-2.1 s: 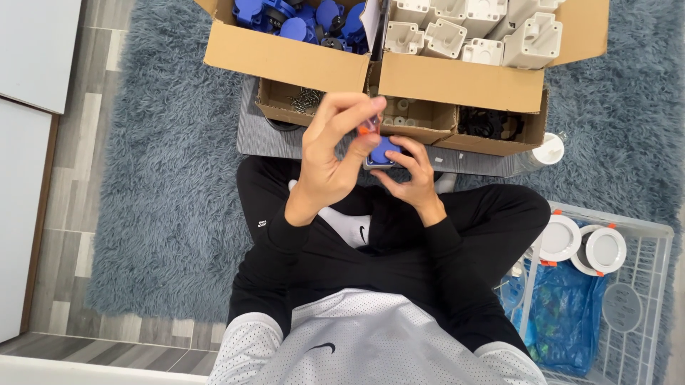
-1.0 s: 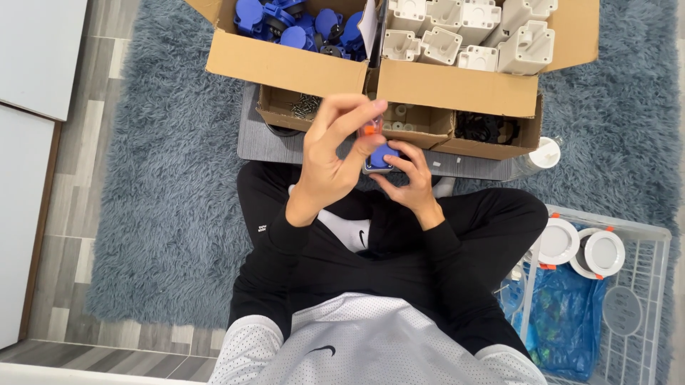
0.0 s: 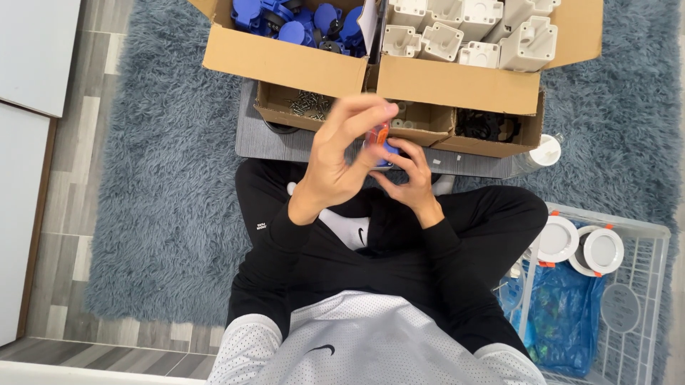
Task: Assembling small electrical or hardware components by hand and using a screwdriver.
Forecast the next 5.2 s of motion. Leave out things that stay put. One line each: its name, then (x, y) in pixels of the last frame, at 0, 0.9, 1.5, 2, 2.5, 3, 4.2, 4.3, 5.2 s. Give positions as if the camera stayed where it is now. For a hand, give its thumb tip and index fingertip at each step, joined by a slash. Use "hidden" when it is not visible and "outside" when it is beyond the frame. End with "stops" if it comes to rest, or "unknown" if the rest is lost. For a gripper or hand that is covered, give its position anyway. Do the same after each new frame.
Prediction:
orange-handled screwdriver: (379, 135) (371, 127) (370, 132) (369, 130) (371, 140) (372, 144) (278, 120) (287, 120) (286, 215)
left hand: (386, 147)/(398, 105) (377, 137)/(388, 98) (390, 148)/(387, 96) (366, 128)/(384, 93) (365, 133)/(390, 104) (390, 161)/(386, 110) (303, 112)/(259, 105) (307, 114)/(275, 104) (292, 226)/(210, 226)
right hand: (371, 169)/(384, 153) (371, 170)/(382, 154) (369, 169)/(382, 154) (369, 171)/(382, 155) (368, 173)/(381, 157) (369, 175)/(382, 160) (372, 175)/(384, 160) (373, 176)/(385, 161) (377, 198)/(381, 173)

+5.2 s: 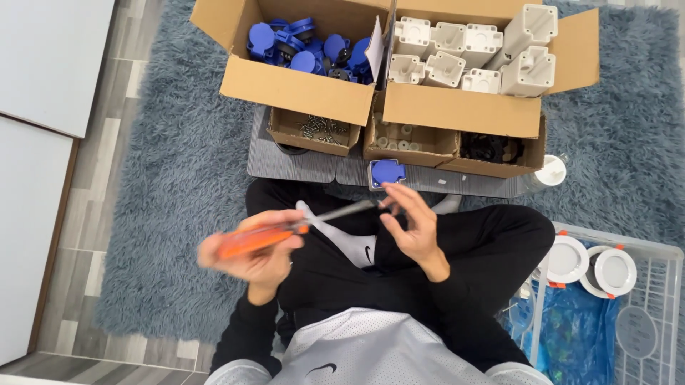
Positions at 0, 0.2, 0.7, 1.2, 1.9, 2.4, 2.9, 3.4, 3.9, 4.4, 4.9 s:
orange-handled screwdriver: (291, 229) (306, 220) (304, 223) (306, 215) (306, 223) (263, 190) (313, 145) (360, 126) (365, 124) (363, 120) (363, 118)
left hand: (297, 240)/(219, 240) (323, 228)/(253, 210) (318, 230)/(251, 209) (315, 219)/(249, 199) (319, 225)/(249, 208) (281, 190)/(197, 178) (335, 154)/(283, 121) (386, 146)/(365, 89) (372, 124)/(383, 91) (383, 128)/(377, 84) (386, 127)/(377, 89)
right hand: (380, 211)/(384, 186) (382, 213)/(378, 202) (395, 211)/(392, 211) (397, 211)/(399, 209) (401, 216)/(401, 215) (362, 191)/(367, 182) (360, 186)/(366, 188) stops

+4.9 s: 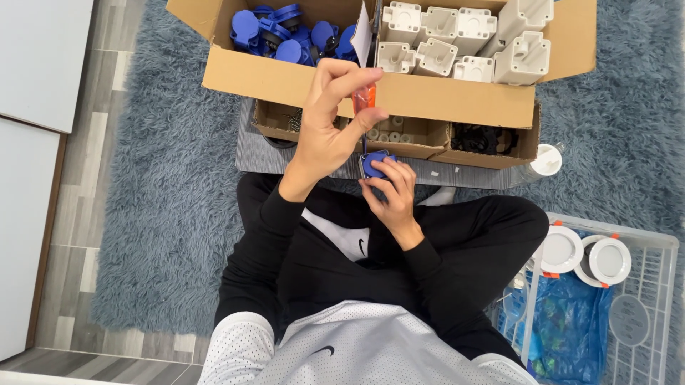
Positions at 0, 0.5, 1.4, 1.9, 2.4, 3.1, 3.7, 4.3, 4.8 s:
left hand: (388, 114)/(380, 75) (386, 109)/(387, 75) (366, 98)/(384, 69) (391, 112)/(385, 71) (383, 101)/(383, 62) (373, 99)/(381, 62) (393, 111)/(383, 68) (377, 99)/(379, 61) (364, 99)/(382, 70)

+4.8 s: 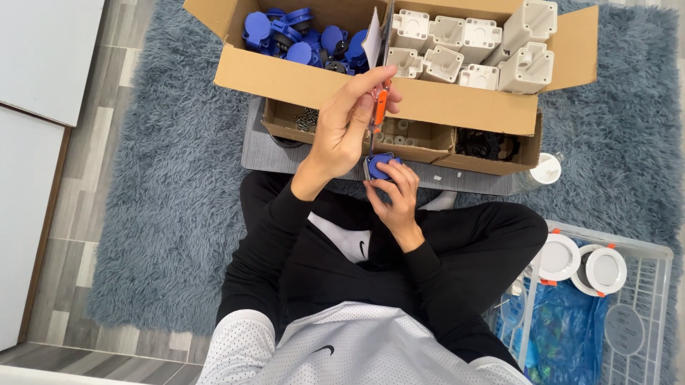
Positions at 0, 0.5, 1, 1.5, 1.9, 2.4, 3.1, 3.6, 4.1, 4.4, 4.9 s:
orange-handled screwdriver: (378, 115) (379, 106) (375, 102) (378, 116) (383, 118) (383, 111) (386, 121) (383, 109) (385, 126) (389, 115) (392, 128)
left hand: (374, 98)/(393, 71) (388, 111)/(394, 81) (386, 103)/(393, 73) (375, 96)/(396, 70) (381, 99)/(401, 74) (389, 113)/(400, 85) (383, 106)/(400, 81) (399, 119)/(399, 83) (378, 119)/(405, 92) (390, 121)/(406, 89) (386, 120)/(412, 96)

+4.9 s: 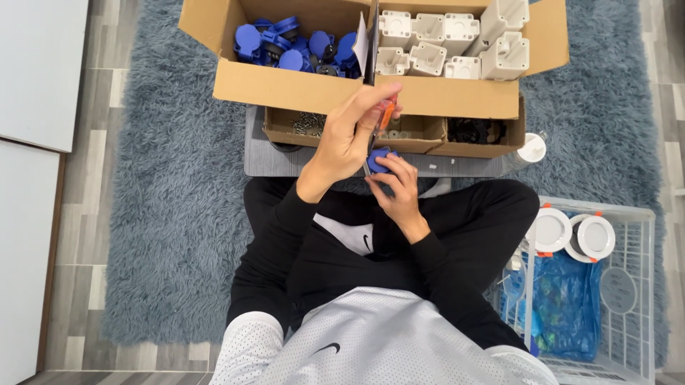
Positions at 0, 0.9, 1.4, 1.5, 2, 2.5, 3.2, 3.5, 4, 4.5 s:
orange-handled screwdriver: (385, 119) (374, 167) (384, 240) (384, 240) (374, 184) stops
white socket box with blue lid: (381, 161) (386, 185) (394, 173) (395, 170) (407, 203) (379, 224) (384, 218) (391, 218) (385, 216) (382, 219)
left hand: (379, 111)/(402, 84) (389, 186)/(381, 131) (386, 250)/(397, 251) (385, 247)/(397, 249) (384, 253)/(385, 241) (370, 214)/(380, 199) (363, 206)/(380, 204) (381, 229)/(384, 202) (385, 230)/(382, 201) (377, 221)/(381, 206)
right hand: (365, 177)/(371, 176) (374, 196)/(382, 195) (379, 189)/(405, 162) (381, 183)/(406, 157) (397, 218)/(421, 180) (376, 241)/(386, 203) (381, 233)/(386, 202) (394, 220)/(394, 193) (387, 230)/(390, 195) (384, 238)/(387, 198)

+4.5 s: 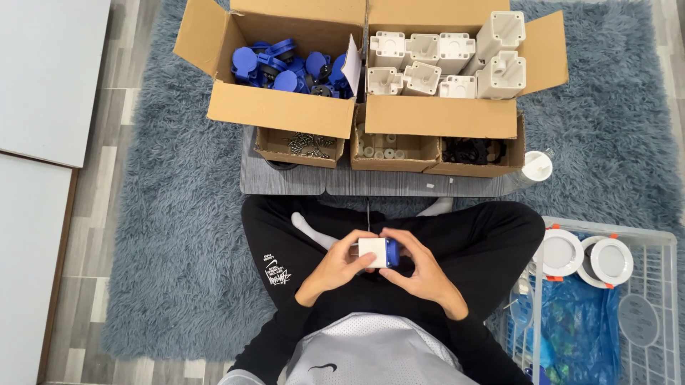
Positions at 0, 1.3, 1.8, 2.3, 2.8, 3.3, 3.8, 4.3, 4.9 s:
white socket box with blue lid: (378, 252) (379, 245) (372, 250) (216, 274) (371, 264) (380, 253) (376, 253) (382, 248) (381, 250)
left hand: (373, 255)/(377, 238) (378, 267)/(375, 231) (376, 269)/(372, 233) (227, 291)/(202, 268) (371, 289)/(371, 264) (371, 266)/(369, 230) (361, 254)/(367, 228) (379, 275)/(377, 230) (381, 264)/(378, 234)
right hand: (379, 272)/(382, 231) (389, 257)/(388, 227) (392, 259)/(392, 229) (565, 280)/(574, 272) (411, 267)/(385, 236) (381, 274)/(384, 241) (382, 270)/(385, 235) (392, 253)/(391, 227) (393, 252)/(389, 226)

